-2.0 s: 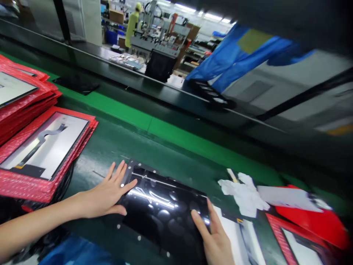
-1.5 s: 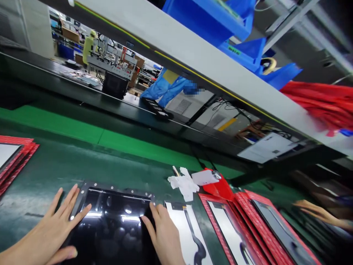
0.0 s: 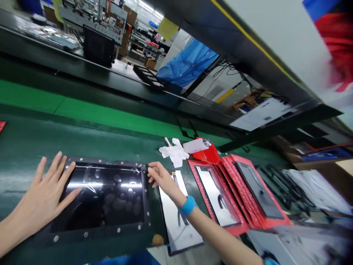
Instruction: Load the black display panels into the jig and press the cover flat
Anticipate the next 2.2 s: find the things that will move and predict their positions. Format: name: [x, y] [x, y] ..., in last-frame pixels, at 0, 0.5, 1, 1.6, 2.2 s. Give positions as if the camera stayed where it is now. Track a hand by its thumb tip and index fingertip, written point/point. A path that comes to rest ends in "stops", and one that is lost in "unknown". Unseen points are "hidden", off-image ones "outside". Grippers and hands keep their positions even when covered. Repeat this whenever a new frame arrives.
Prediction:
right hand: [148, 168]/[148, 167] [140, 221]/[148, 177] [146, 192]/[145, 178] [120, 171]/[109, 161] [115, 167]/[112, 153]

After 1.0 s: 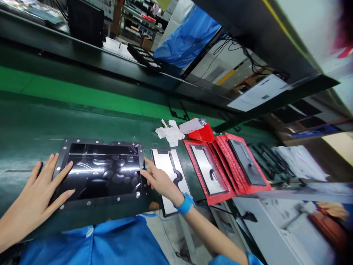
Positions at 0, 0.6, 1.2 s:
left hand: [70, 190]/[72, 163] [73, 208]/[56, 165] [71, 213]/[61, 166]
right hand: [143, 168]/[143, 156] [118, 150]/[105, 142] [111, 146]/[108, 133]

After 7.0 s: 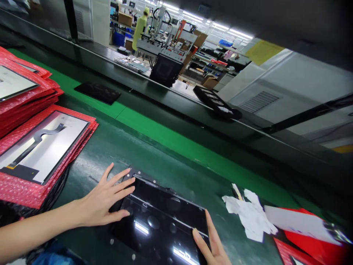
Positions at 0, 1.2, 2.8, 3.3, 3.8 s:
black display panel: [163, 225] [157, 228] [144, 219] [153, 222] [154, 232]
left hand: [125, 208]/[137, 188] [121, 218]/[138, 194] unknown
right hand: [197, 224]/[208, 209] [196, 234]/[200, 218] outside/[207, 236] [205, 255]/[203, 230] [169, 203]/[162, 184]

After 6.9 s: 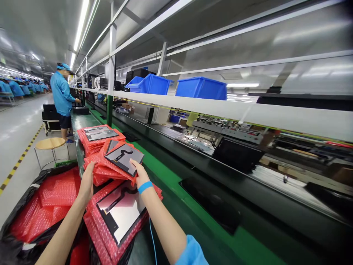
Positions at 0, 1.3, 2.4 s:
stack of display panels: [125, 158] [196, 238] [195, 232]
bunch of red bubble-wrap sleeves: [108, 166] [221, 201] [200, 187]
left hand: [91, 162]/[96, 162] [189, 205]/[175, 172] unknown
right hand: [131, 158]/[128, 159] [220, 241]/[225, 221] [213, 238]/[221, 216]

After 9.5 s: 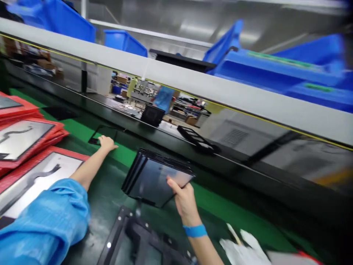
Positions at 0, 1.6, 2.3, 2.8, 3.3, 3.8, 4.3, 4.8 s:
stack of display panels: [157, 179] [159, 183] [163, 186] [149, 174] [141, 170] stops
thin black plastic frame: [105, 137] outside outside stops
left hand: [122, 145]/[120, 139] outside [145, 185]/[136, 152] [147, 171]/[141, 153] [137, 164]/[133, 158] [136, 162]/[133, 156] stops
right hand: [167, 179]/[170, 175] [173, 183]/[170, 177] [173, 186]/[175, 177] [150, 188]/[169, 183] [138, 201]/[153, 186] [167, 203]/[161, 195] [161, 184]/[158, 180] [158, 185]/[156, 185]

